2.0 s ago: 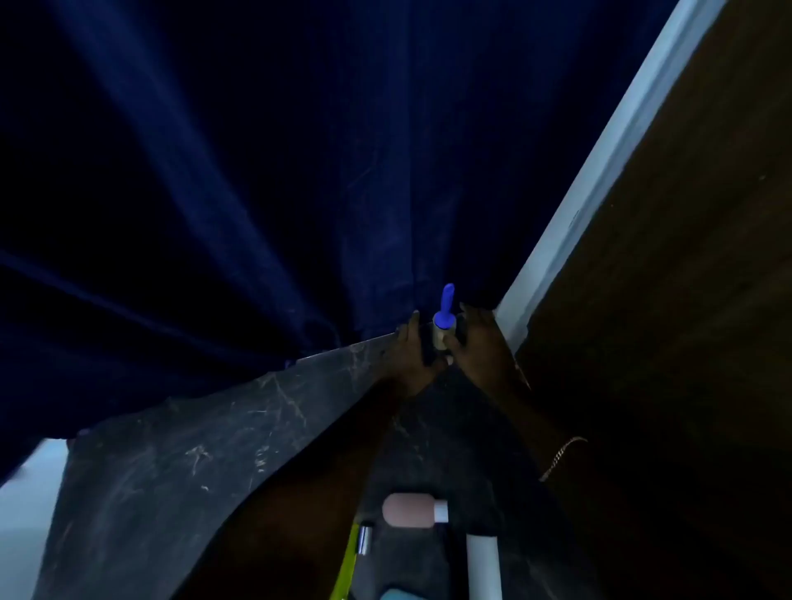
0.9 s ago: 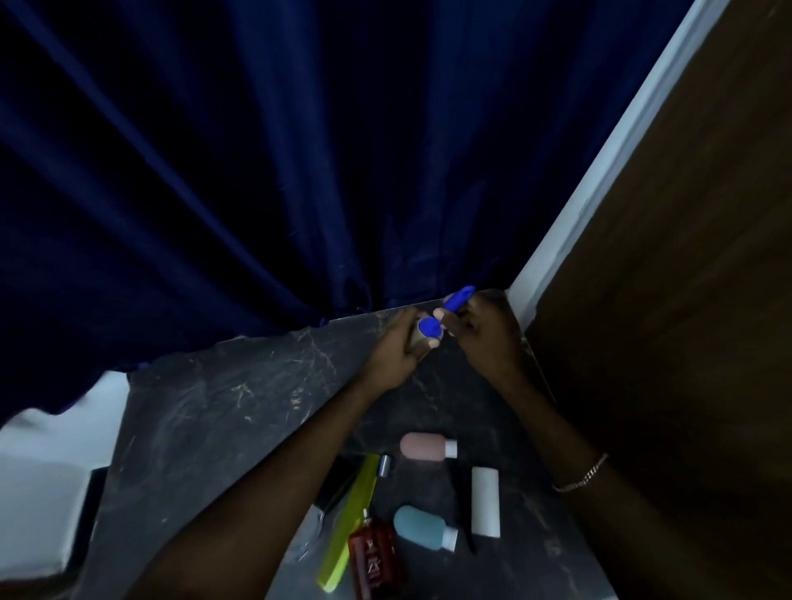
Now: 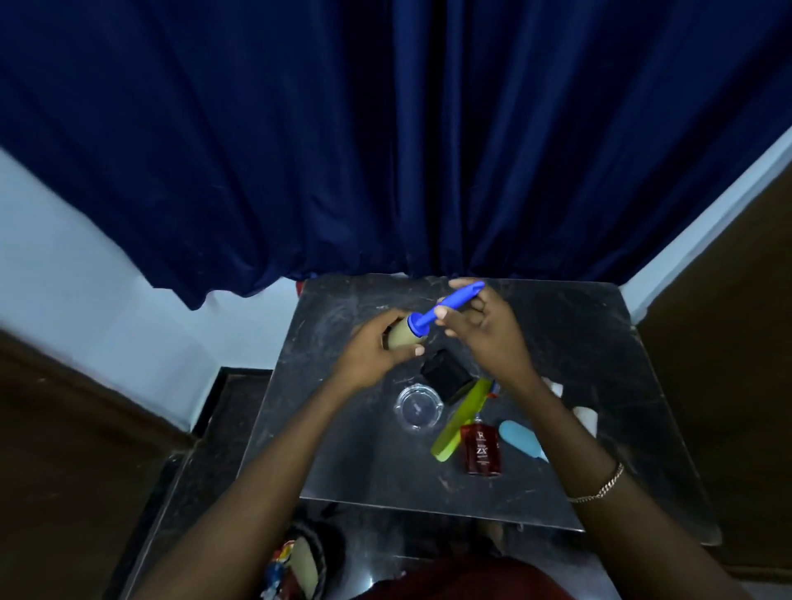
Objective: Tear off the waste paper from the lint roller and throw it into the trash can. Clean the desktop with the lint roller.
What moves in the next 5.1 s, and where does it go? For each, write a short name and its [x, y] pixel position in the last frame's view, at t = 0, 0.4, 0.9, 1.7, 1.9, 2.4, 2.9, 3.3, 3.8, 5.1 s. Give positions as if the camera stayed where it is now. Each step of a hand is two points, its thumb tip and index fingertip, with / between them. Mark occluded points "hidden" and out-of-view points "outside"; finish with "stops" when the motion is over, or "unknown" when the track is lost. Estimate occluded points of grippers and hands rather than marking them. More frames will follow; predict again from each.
blue lint roller handle: [434, 314] [381, 381] [340, 419] [236, 508] [240, 530] [289, 542] [282, 556] [251, 562] [259, 530] [621, 422]
used brown paper roll: [400, 335] [357, 379] [293, 424] [189, 547] [204, 575] [267, 585] [276, 587] stops
left hand: [425, 351]/[418, 321] [362, 403]/[358, 368] [285, 449]/[283, 411] [167, 581]/[150, 555] [181, 599]/[161, 585] [251, 598]/[236, 592] outside outside [224, 573]/[186, 541] [572, 417]/[564, 372]
right hand: [439, 309]/[449, 286] [368, 399]/[372, 347] [325, 443]/[335, 418] [226, 527]/[232, 518] [231, 547]/[240, 540] [284, 555]/[288, 547] [278, 569]/[285, 561] [248, 579]/[256, 567] [251, 546]/[258, 535] [593, 422]/[622, 424]

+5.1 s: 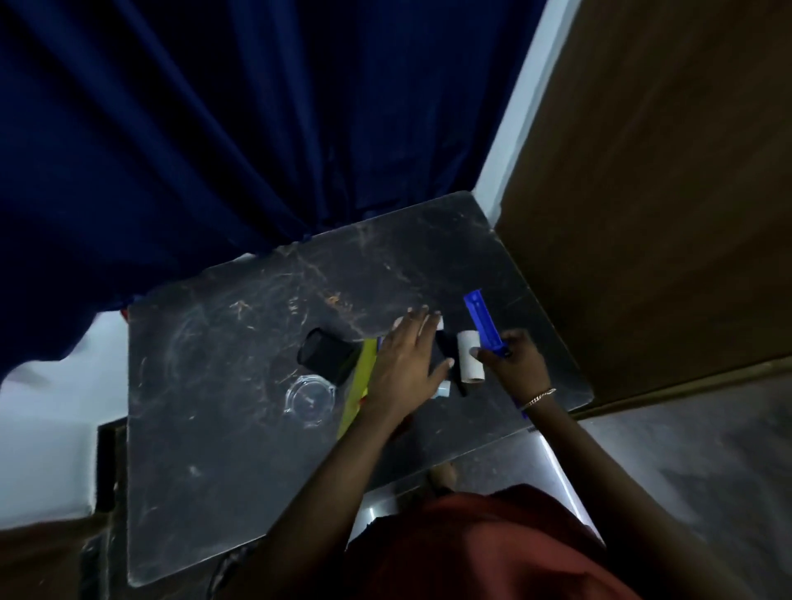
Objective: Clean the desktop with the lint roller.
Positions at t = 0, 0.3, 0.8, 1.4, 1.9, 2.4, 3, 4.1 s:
blue lint roller handle: [494, 344] [528, 347] [539, 351] [544, 339] [475, 342] [402, 368] [404, 311] [451, 242]
white lint roller refill: [470, 356] [470, 356] [475, 367] [468, 315] [406, 334] [364, 355] [370, 288] [441, 226]
left hand: [449, 359]/[432, 315] [461, 361]/[491, 343] [472, 360]/[499, 351] [470, 324]/[469, 298] [397, 349]/[407, 314] [345, 379]/[358, 344] [335, 328]/[326, 275] [344, 285]/[308, 254]
right hand: [472, 353]/[497, 342] [513, 355]/[529, 356] [531, 358]/[541, 361] [533, 344]/[541, 331] [469, 358]/[463, 325] [387, 395]/[374, 324] [410, 318]/[418, 333] [454, 247]/[465, 247]

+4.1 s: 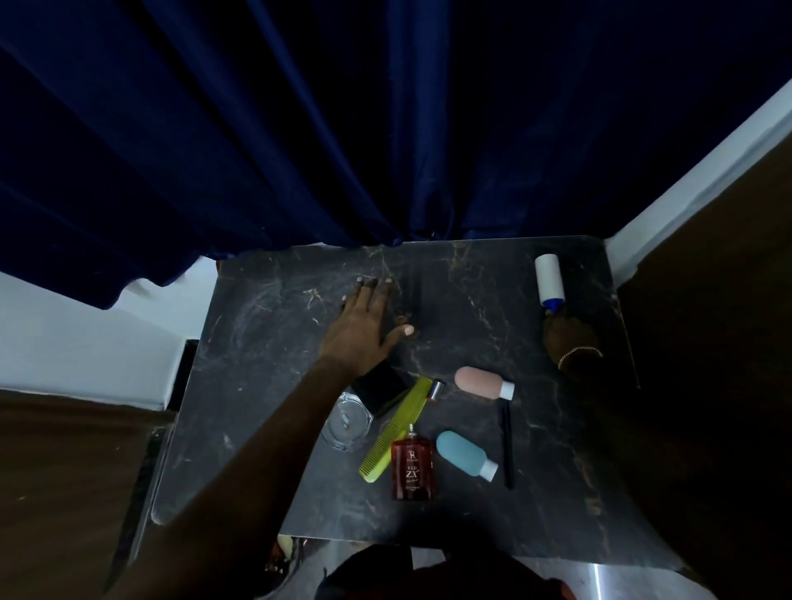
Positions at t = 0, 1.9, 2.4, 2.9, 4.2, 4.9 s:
blue lint roller handle: [553, 306] [452, 300] [480, 299] [506, 299] [557, 286] [426, 323]
white lint roller refill: [548, 278] [440, 277] [468, 274] [496, 270] [551, 258] [411, 298]
left hand: [410, 326]/[383, 278] [386, 333]/[359, 286] [401, 334]/[375, 287] [393, 342]/[365, 295] [401, 346]/[374, 302] [382, 360]/[366, 313]
right hand: [555, 315]/[569, 316] [460, 306]/[472, 303] unknown

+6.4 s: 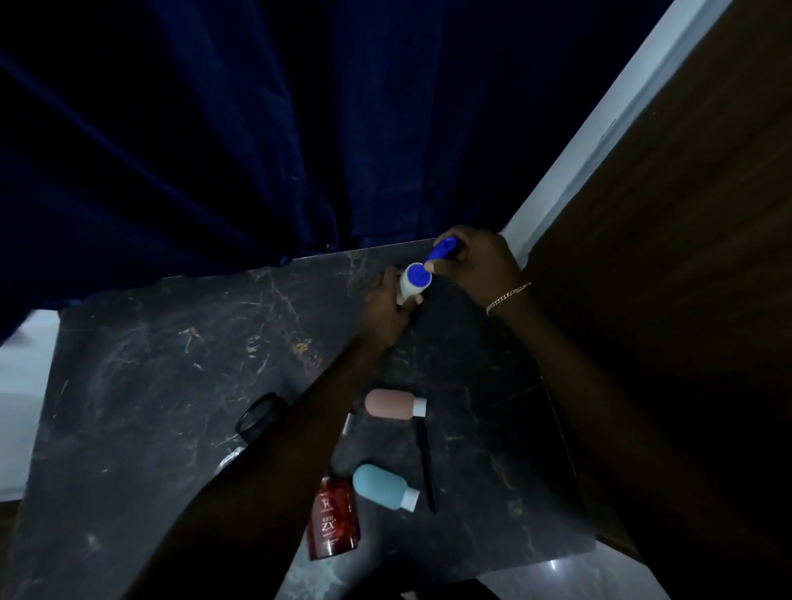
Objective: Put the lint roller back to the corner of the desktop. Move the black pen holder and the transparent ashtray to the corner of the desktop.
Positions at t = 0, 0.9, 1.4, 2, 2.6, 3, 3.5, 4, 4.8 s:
blue lint roller handle: [433, 260] [445, 233] [440, 230] stops
white lint roller refill: [412, 285] [435, 260] stops
black pen holder: [280, 440] [280, 440] [280, 440] [280, 440] [280, 440] [280, 440] [259, 431] [247, 406] [216, 388]
left hand: [420, 297]/[406, 277] [441, 266]/[428, 247] [432, 273]/[420, 246] [403, 305]/[383, 264] [325, 397]/[305, 341] [258, 462]/[233, 411] [247, 449]/[239, 433] [229, 428]/[222, 414] [196, 437]/[177, 397]
right hand: [431, 268]/[438, 253] [449, 236]/[453, 231] [438, 234]/[444, 226] [428, 281]/[449, 243] [359, 380]/[387, 321] [295, 445]/[331, 387] [243, 461]/[272, 421] [222, 437]/[246, 391] [207, 425]/[229, 369]

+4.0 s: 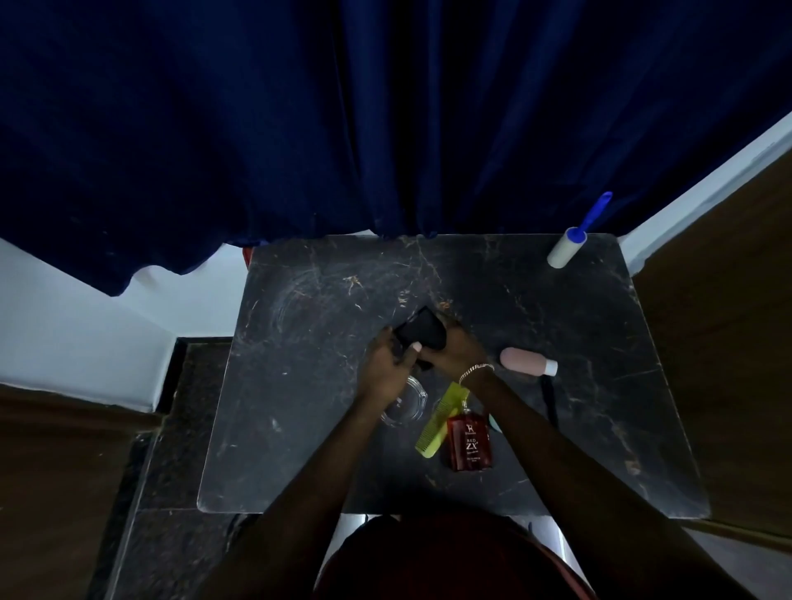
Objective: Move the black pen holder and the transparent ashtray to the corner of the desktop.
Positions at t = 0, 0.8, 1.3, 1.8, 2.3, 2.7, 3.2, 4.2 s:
black pen holder: [421, 334] [386, 320] stops
dark pen: [549, 403] [549, 403] [549, 403] [549, 403] [549, 403] [573, 424] [563, 399] [411, 289]
left hand: [417, 343]/[404, 336] [381, 350]/[365, 319] [377, 344]/[357, 335] [523, 385]/[518, 383] [565, 405]/[561, 401] [581, 413]/[580, 411] [554, 406]/[566, 405] [379, 334]/[361, 301]
right hand: [414, 348]/[426, 320] [389, 343]/[404, 305] [431, 352]/[443, 315] [561, 411]/[563, 409] [569, 409]/[568, 413] [580, 414]/[576, 419] [563, 404]/[567, 404] [404, 298]/[407, 288]

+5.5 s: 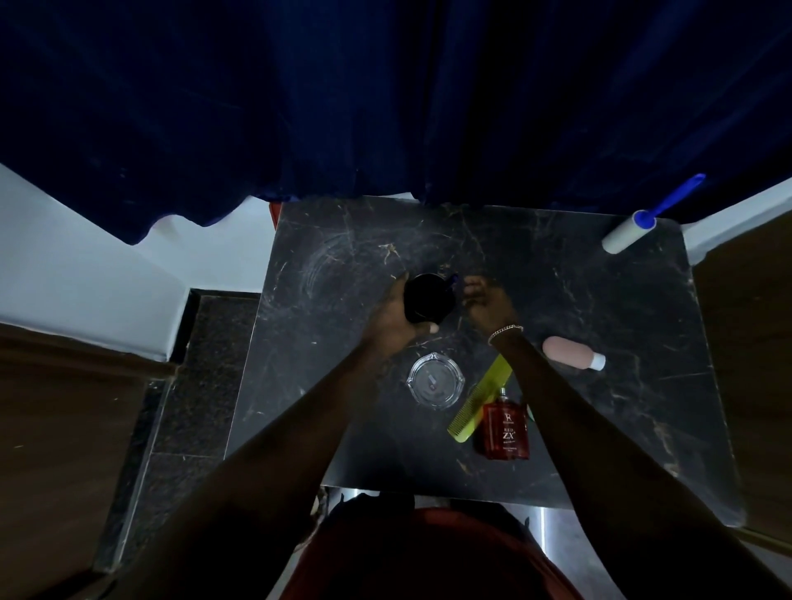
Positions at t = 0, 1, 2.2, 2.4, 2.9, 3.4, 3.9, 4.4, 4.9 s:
black pen holder: [428, 299] [323, 220] [313, 213] stops
transparent glass ashtray: [436, 381] [436, 381] [436, 381] [436, 381] [435, 381] [424, 371] [332, 303] [310, 278] [308, 277]
left hand: [436, 331]/[405, 276] [324, 242]/[305, 211] [377, 325]/[355, 294] [408, 366]/[391, 335] [416, 381]/[416, 377] [404, 373]/[404, 371] [307, 309]/[308, 306] [286, 284]/[284, 281] [295, 282]/[285, 282]
right hand: [473, 308]/[466, 291] [331, 242]/[336, 217] [398, 314]/[413, 271] [435, 354]/[446, 320] [458, 373]/[461, 360] [449, 369]/[441, 364] [354, 296]/[352, 291] [328, 270]/[332, 262] [328, 272]/[334, 259]

